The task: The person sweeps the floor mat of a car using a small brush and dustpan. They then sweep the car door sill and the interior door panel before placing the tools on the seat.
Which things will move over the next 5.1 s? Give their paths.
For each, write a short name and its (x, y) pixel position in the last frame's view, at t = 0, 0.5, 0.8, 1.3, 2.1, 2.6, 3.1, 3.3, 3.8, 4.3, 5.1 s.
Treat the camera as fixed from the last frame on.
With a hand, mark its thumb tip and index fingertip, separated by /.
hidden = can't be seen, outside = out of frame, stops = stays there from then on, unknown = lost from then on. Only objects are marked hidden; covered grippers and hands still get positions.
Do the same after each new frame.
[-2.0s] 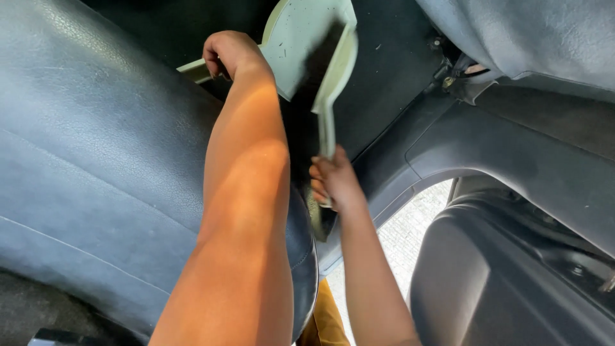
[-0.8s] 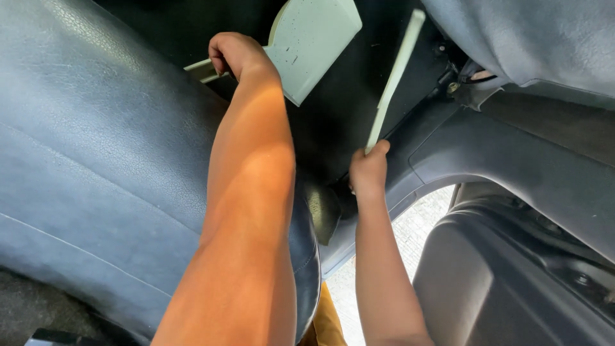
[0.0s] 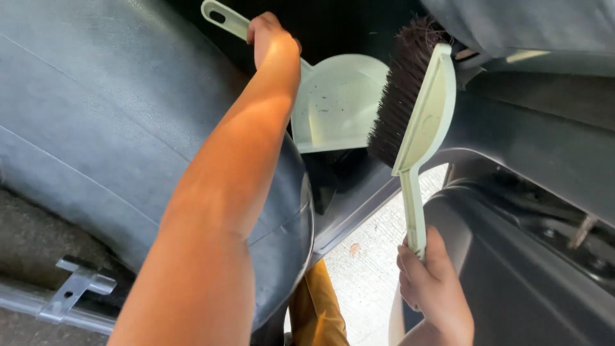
pale green dustpan: (336, 101) (397, 202) (402, 253) (378, 272) (82, 140) (31, 113) stops
pale green hand brush with dark bristles: (418, 135) (514, 214) (555, 272) (518, 301) (403, 152) (398, 17) (350, 124) (358, 21) (346, 115) (357, 94) (382, 63)
left hand: (280, 62)/(281, 48) (346, 146)/(340, 152) (346, 260)/(345, 249) (348, 298)/(362, 279) (160, 245)/(131, 226) (298, 223)/(197, 215) (300, 224)/(198, 217) (303, 223)/(202, 216) stops
right hand: (402, 247)/(410, 253) outside outside outside (416, 225)/(420, 194) (423, 78)/(429, 55) (400, 158)/(389, 141) (389, 69)/(383, 56) (389, 151)/(387, 137) (378, 139)/(381, 132) (415, 113)/(417, 104)

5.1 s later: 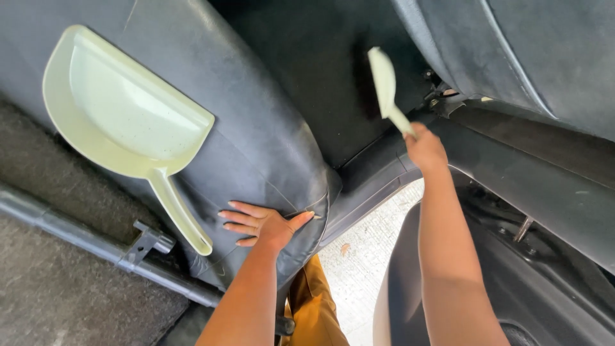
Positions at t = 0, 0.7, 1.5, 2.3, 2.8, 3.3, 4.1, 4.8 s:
pale green hand brush with dark bristles: (384, 93) (333, 48) (315, 104) (371, 113) (411, 92) (401, 99) (387, 115) (368, 141)
right hand: (407, 135)/(409, 128) (358, 85)/(357, 76) (356, 133)/(353, 124) (395, 149)/(396, 149) (425, 134)/(428, 132) (391, 152)/(405, 142) (381, 163)/(395, 155) (363, 181)/(368, 182)

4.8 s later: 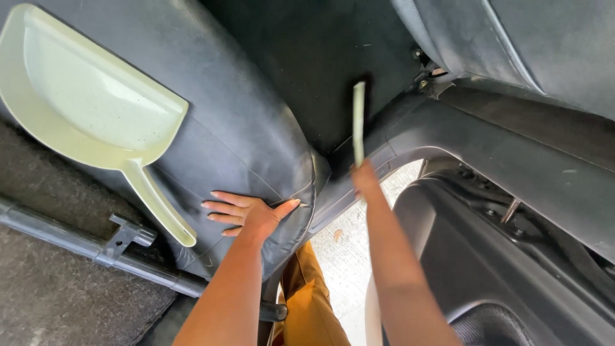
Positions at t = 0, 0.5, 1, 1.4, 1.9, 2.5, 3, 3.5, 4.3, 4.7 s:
pale green hand brush with dark bristles: (358, 125) (388, 90) (355, 87) (332, 116) (276, 32) (335, 125) outside outside outside outside
right hand: (354, 166)/(359, 168) (376, 133)/(386, 133) (370, 128)/(383, 128) (348, 151)/(352, 146) (305, 70)/(296, 88) (362, 155)/(368, 165) outside (312, 16)/(319, 29) (272, 10)/(280, 21) (288, 28)/(290, 32)

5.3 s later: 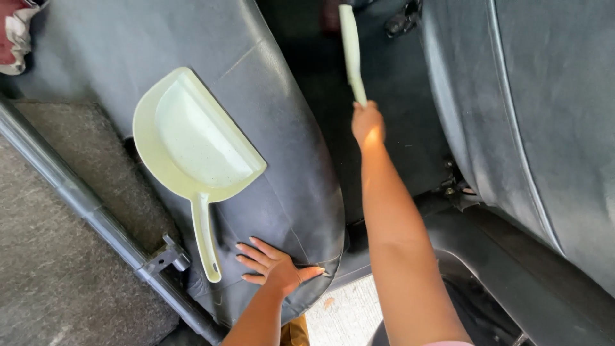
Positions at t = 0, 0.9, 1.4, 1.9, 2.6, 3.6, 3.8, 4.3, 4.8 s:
pale green hand brush with dark bristles: (353, 58) (314, 27) (331, 25) (312, 50) (390, 51) (339, 149) (339, 171) (367, 209) (339, 215)
left hand: (324, 269)/(251, 242) (325, 268)/(251, 244) (326, 266)/(251, 240) (327, 267)/(252, 240) (326, 269)/(251, 242) (315, 263)/(243, 243) (310, 260)/(236, 239) (307, 246)/(235, 226) (315, 255)/(240, 233)
right hand: (358, 102)/(363, 110) (330, 67)/(327, 76) (341, 66)/(337, 70) (339, 105)/(343, 70) (380, 97)/(383, 83) (363, 180)/(359, 167) (358, 203)/(352, 192) (382, 253)/(376, 230) (352, 245)/(351, 239)

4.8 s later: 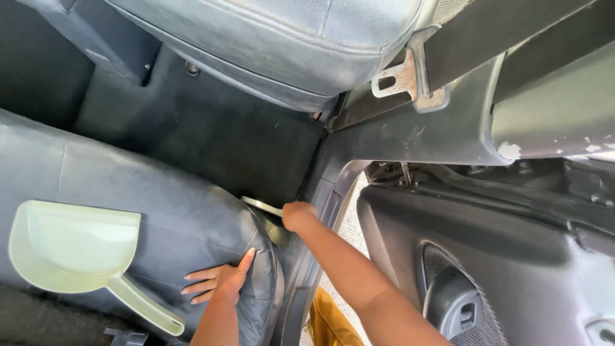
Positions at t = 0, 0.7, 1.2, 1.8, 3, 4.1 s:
pale green hand brush with dark bristles: (262, 206) (269, 203) (224, 174) (229, 172) (284, 154) (288, 159)
left hand: (254, 244)/(188, 278) (256, 246)/(193, 277) (261, 245)/(195, 275) stops
right hand: (289, 218)/(290, 215) (303, 215)/(296, 212) (258, 201)/(253, 190) (261, 197)/(256, 187) (288, 198)/(294, 189) (299, 198)/(300, 184)

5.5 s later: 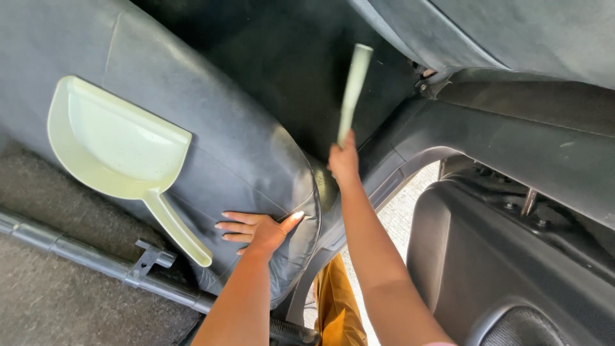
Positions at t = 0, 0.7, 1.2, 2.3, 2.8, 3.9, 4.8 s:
pale green hand brush with dark bristles: (353, 94) (321, 82) (374, 88) (386, 128) (351, 149) (335, 158) (350, 114)
right hand: (336, 145)/(349, 130) (318, 132)/(326, 122) (347, 125)/(358, 118) (377, 177)/(385, 165) (365, 188)/(367, 179) (356, 200)/(352, 190) (377, 150)/(375, 136)

